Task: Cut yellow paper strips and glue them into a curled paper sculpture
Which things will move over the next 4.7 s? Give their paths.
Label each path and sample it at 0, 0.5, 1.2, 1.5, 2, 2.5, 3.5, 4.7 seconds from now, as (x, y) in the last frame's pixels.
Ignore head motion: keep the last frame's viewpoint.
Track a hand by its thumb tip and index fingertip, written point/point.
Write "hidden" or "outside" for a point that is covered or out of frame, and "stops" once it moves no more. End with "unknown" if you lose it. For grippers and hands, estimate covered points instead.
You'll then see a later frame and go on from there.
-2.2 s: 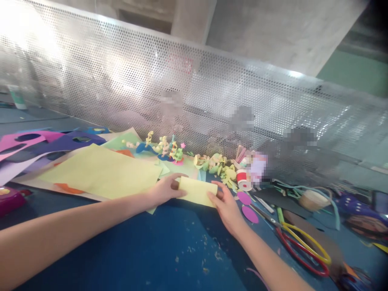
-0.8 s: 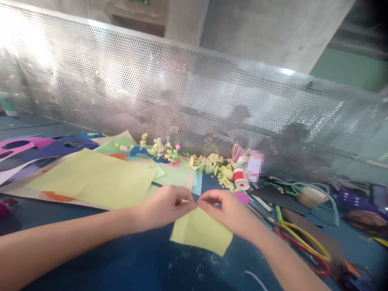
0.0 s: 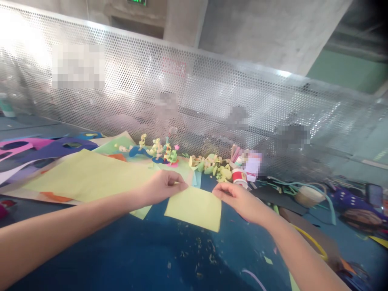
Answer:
small yellow paper sheet: (194, 208) (190, 195) (192, 197) (193, 199) (192, 204) (181, 226) (170, 246) (192, 225)
left hand: (188, 186)/(184, 192) (182, 178)/(181, 185) (182, 182)/(181, 187) (185, 186)/(185, 185) (186, 194)/(186, 195) (190, 201)/(189, 204) (193, 210)/(193, 213) (189, 209)/(181, 214)
right hand: (215, 193)/(214, 199) (212, 187)/(208, 189) (210, 189)/(207, 193) (211, 191)/(211, 195) (209, 194)/(211, 196) (200, 208)/(204, 210) (193, 218)/(198, 223) (209, 203)/(209, 205)

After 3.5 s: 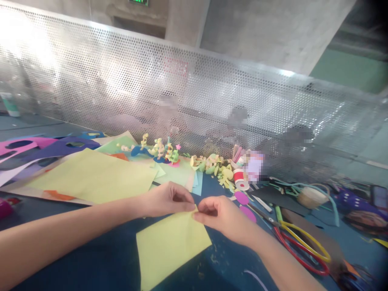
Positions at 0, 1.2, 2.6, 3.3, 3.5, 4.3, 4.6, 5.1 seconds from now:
small yellow paper sheet: (172, 245) (194, 224) (194, 196) (198, 197) (207, 192) (199, 220) (195, 215) (195, 214)
scissors with red and yellow handles: (291, 238) (291, 238) (291, 238) (291, 238) (291, 238) (291, 238) (297, 238) (297, 208)
left hand: (195, 209)/(195, 213) (191, 208)/(183, 214) (193, 208)/(194, 198) (190, 199)/(195, 203) (188, 197)/(193, 194) (186, 215)/(199, 194) (185, 209)/(195, 188) (184, 210)/(195, 189)
right hand: (195, 217)/(200, 223) (211, 202)/(211, 205) (218, 180)/(205, 195) (211, 192)/(205, 190) (221, 183)/(216, 180) (286, 228)/(287, 226) (299, 243)/(299, 237) (300, 219)/(294, 208)

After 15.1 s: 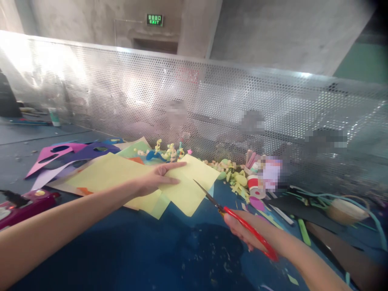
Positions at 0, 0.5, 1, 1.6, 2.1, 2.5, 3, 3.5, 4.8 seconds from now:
small yellow paper sheet: (190, 184) (189, 183) (188, 184) (189, 186) (195, 194) (196, 194) (197, 197) (197, 196) (196, 205)
scissors with red and yellow handles: (233, 217) (232, 215) (232, 215) (234, 217) (235, 219) (236, 220) (232, 221) (232, 219) (229, 224)
left hand: (180, 182)/(186, 163) (179, 181)/(185, 163) (179, 182)/(185, 164) (176, 183)/(186, 168) (180, 192)/(192, 173) (180, 192)/(192, 172) (180, 196)/(193, 175) (180, 195)/(193, 175) (180, 205)/(197, 178)
right hand: (224, 215)/(232, 231) (219, 213)/(232, 228) (218, 213)/(230, 227) (222, 218)/(238, 239) (227, 220)/(234, 247) (228, 221)/(235, 245) (224, 223)/(235, 247) (220, 215)/(236, 233) (218, 223)/(233, 245)

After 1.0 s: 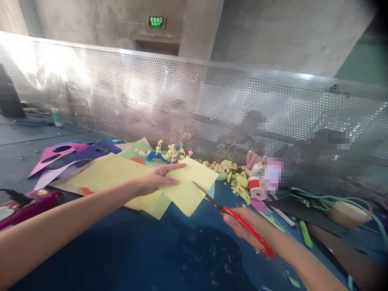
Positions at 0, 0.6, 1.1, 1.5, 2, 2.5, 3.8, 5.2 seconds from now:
small yellow paper sheet: (189, 185) (190, 187) (196, 195) (196, 195) (198, 198) (198, 197) (197, 206) (194, 215)
scissors with red and yellow handles: (233, 216) (235, 218) (236, 221) (237, 221) (233, 222) (232, 220) (229, 225) (228, 227)
left hand: (180, 183)/(186, 165) (177, 183)/(187, 168) (181, 193)/(193, 174) (181, 193)/(193, 173) (181, 196)/(194, 176) (181, 196)/(194, 175) (181, 205)/(198, 179) (180, 209)/(198, 183)
right hand: (218, 214)/(231, 228) (223, 219)/(239, 240) (228, 221)/(235, 248) (228, 222)/(235, 246) (225, 224)/(236, 248) (221, 216)/(237, 234) (219, 224)/(233, 247) (216, 233)/(230, 257)

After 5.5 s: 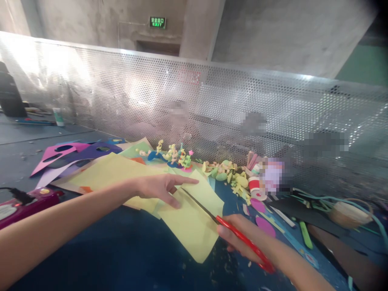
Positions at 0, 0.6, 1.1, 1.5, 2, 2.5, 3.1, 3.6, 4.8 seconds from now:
small yellow paper sheet: (194, 216) (194, 215) (194, 217) (195, 212) (199, 197) (165, 196) (213, 188) (206, 207) (203, 225)
scissors with red and yellow handles: (226, 226) (225, 226) (222, 225) (224, 225) (224, 229) (294, 231) (294, 242) stops
yellow paper rectangle: hidden hidden hidden hidden (186, 231) (147, 201) (160, 186) stops
left hand: (180, 209)/(198, 182) (179, 210)/(199, 183) (181, 211)/(200, 184) (179, 213)/(198, 184) (175, 213)/(194, 186) (154, 180)/(161, 176) (205, 186)/(201, 165) (196, 178)/(208, 193) (210, 206)/(214, 205)
right hand: (213, 230)/(229, 242) (213, 231)/(229, 260) (207, 229)/(227, 239) (207, 231)/(229, 236) (213, 237)/(230, 249) (286, 237)/(294, 239) (249, 199)/(245, 211) (226, 202)/(223, 202) (226, 206)/(222, 209)

